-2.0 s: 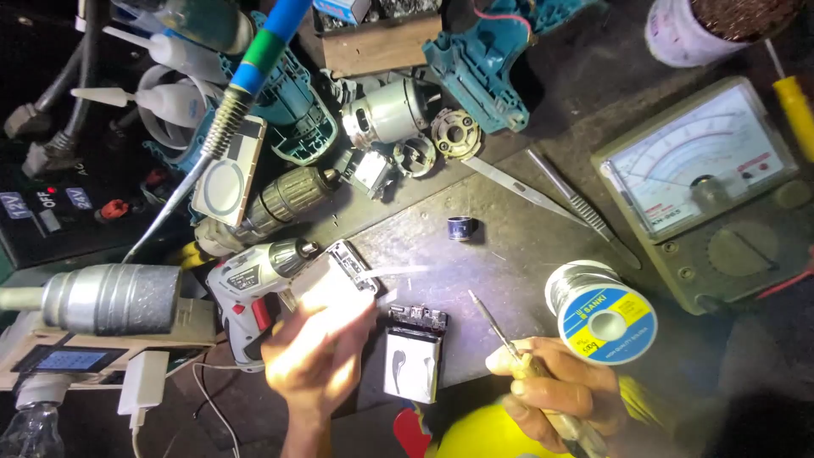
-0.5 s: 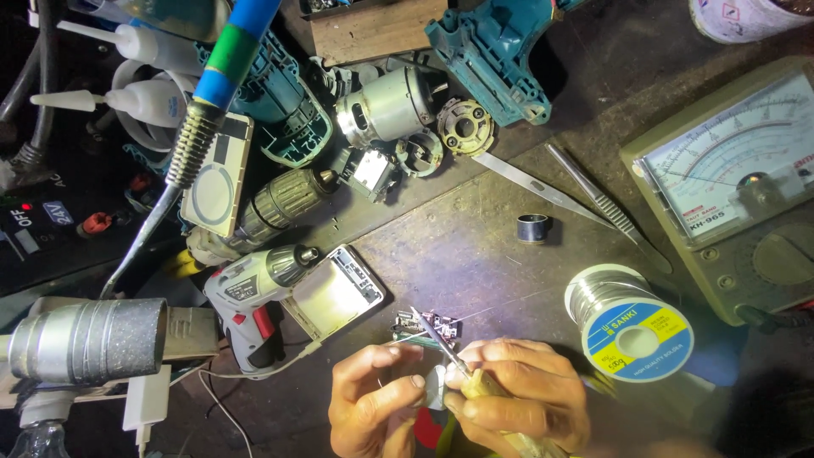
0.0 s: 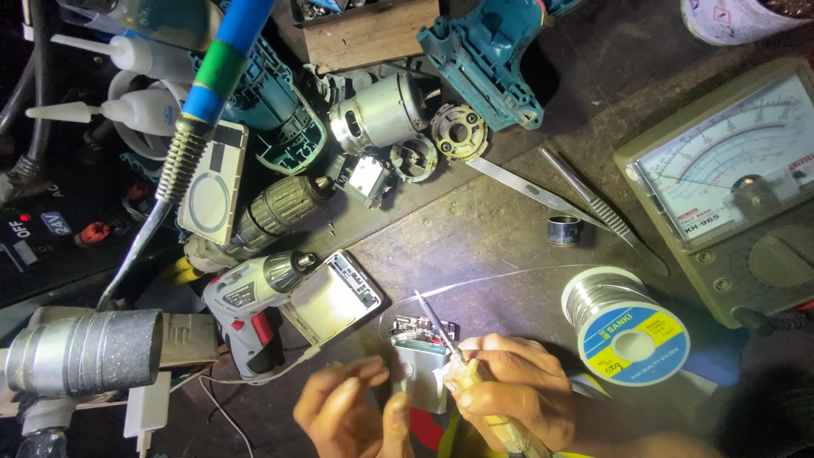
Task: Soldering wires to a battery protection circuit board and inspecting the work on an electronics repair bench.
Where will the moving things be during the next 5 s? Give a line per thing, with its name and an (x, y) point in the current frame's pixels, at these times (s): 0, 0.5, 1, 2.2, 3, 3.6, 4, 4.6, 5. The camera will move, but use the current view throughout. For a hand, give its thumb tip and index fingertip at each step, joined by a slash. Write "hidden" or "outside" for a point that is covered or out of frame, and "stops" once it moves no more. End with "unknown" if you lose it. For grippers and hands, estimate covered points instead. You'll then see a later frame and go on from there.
wooden-handled soldering iron: (471, 382) (509, 386) (488, 398) (546, 427) (538, 397) (529, 392) stops
thin strand of solder wire: (458, 284) (460, 289) (467, 306) (472, 298) stops
left hand: (395, 395)/(351, 381) (411, 343)/(412, 325) (416, 383)/(419, 371) (427, 364)/(426, 357) (423, 353)/(423, 349) stops
right hand: (454, 392)/(468, 394) (472, 373)/(498, 391) (455, 389)/(473, 404) (550, 454)/(535, 440) (520, 394)/(529, 381) (511, 382)/(519, 371) (508, 383)/(513, 369) stops

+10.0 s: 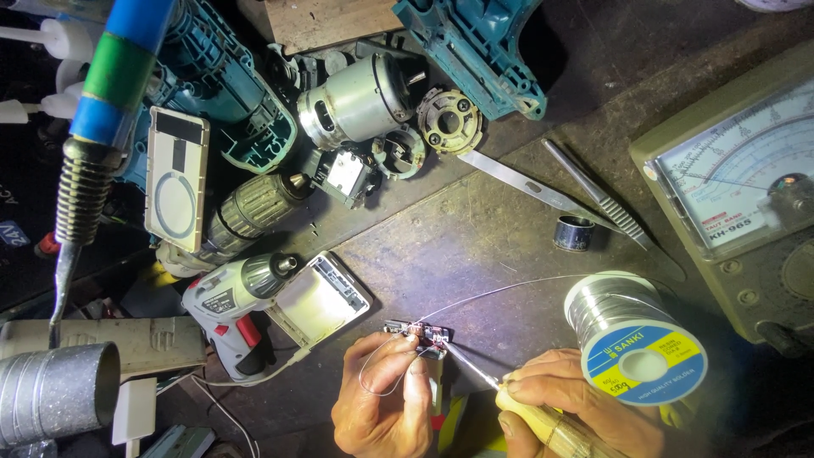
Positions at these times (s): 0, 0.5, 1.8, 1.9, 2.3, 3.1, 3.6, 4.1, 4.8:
wooden-handled soldering iron: (525, 408) (527, 409) (526, 407) (526, 408) (547, 433) outside (583, 451) (552, 430) (542, 413)
thin strand of solder wire: (477, 295) (476, 295) (478, 295) (477, 295) (476, 312) (463, 252) (456, 216) stops
left hand: (416, 355)/(415, 354) (415, 355)/(416, 354) (415, 356)/(416, 355) (413, 358)/(412, 355) (397, 382)/(394, 369) (432, 323)/(425, 312) (446, 416)/(443, 390) (444, 385)/(446, 359) (441, 378)/(450, 353)
right hand: (496, 397)/(506, 387) (499, 397)/(512, 389) (501, 394)/(510, 387) (500, 394)/(509, 387) (527, 456)/(539, 424) outside/(576, 455) (560, 454)/(561, 425) (524, 417)/(534, 400) (514, 399)/(526, 385)

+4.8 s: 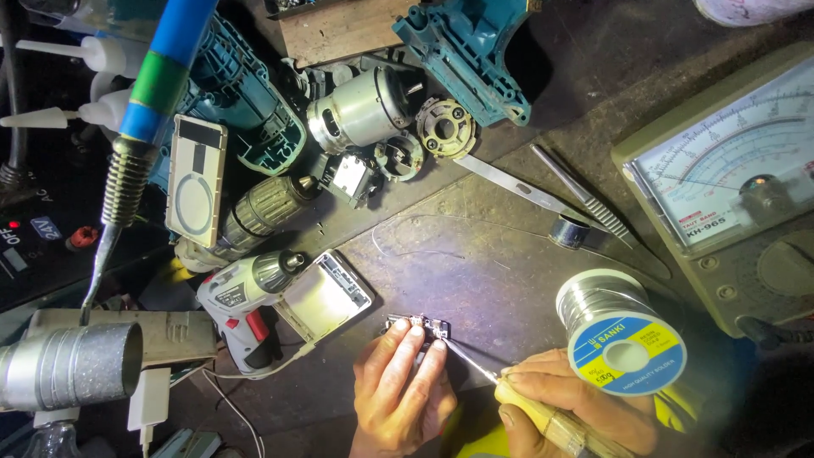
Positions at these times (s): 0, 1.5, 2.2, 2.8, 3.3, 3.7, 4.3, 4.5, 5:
wooden-handled soldering iron: (524, 401) (520, 398) (520, 397) (523, 397) (529, 399) (533, 401) (539, 402) (556, 410) (555, 456)
flat silver battery with circuit board: (418, 350) (418, 349) (419, 349) (420, 348) (424, 344) (426, 345) (423, 348) (419, 359) (410, 380)
left hand: (434, 371)/(443, 348) (436, 375)/(443, 347) (434, 375)/(443, 346) (434, 374)/(443, 346) (441, 367)/(448, 344) (444, 375)/(452, 347) (442, 374)/(418, 358) (398, 377)/(391, 365) (364, 390)/(365, 385)

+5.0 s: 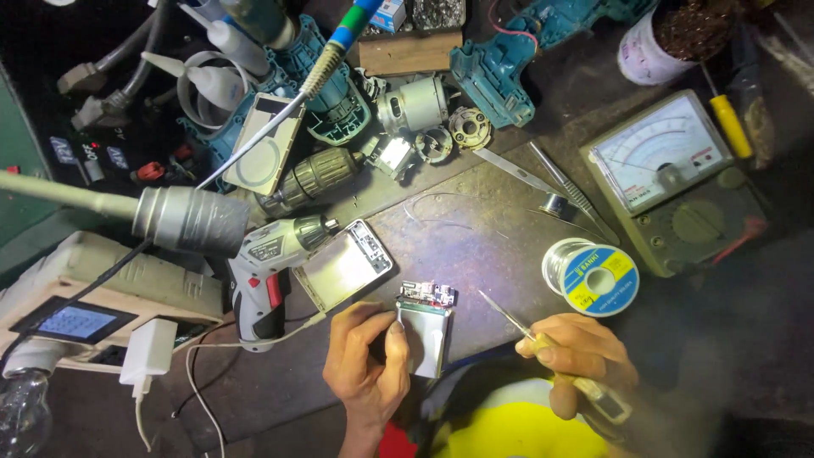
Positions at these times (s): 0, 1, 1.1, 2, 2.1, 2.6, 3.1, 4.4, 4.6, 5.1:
wooden-handled soldering iron: (555, 359) (687, 397) (641, 403) (659, 303) (696, 301) (763, 302) outside outside stops
left hand: (393, 322)/(394, 317) (455, 384)/(448, 379) outside/(623, 430) (800, 375)/(773, 368) outside/(810, 359) outside outside outside outside (461, 357)/(378, 338)
right hand: (551, 396)/(544, 356) (636, 404)/(691, 418) (594, 399)/(642, 425) (656, 355)/(678, 330) (693, 362)/(734, 338) (739, 338)/(775, 307) outside outside outside (566, 249)/(585, 223)

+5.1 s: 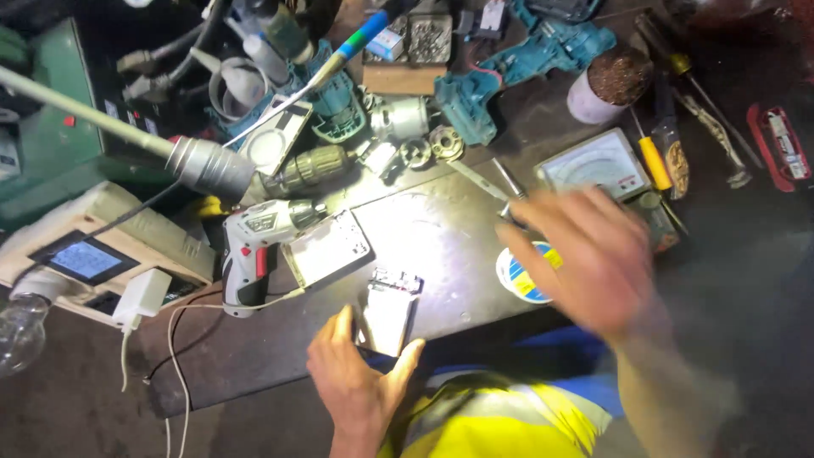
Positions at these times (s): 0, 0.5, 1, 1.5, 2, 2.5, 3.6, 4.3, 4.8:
flat silver battery with circuit board: (389, 313) (367, 312) stops
solder spool with blue and yellow label: (527, 271) (527, 271) (537, 370) (647, 419) (598, 438) (549, 457) (466, 319) outside hidden
left hand: (418, 340)/(345, 311) (372, 342)/(333, 314) (494, 402)/(490, 322) outside/(636, 401) outside outside/(569, 433) (468, 324)/(476, 305) outside outside
right hand: (503, 233)/(518, 213) (501, 278)/(518, 209) (553, 419)/(570, 331) (723, 438)/(678, 413) (664, 426)/(664, 417) (592, 415)/(587, 405) (523, 354)/(528, 362) (507, 284)/(503, 289) (523, 266)/(509, 279)

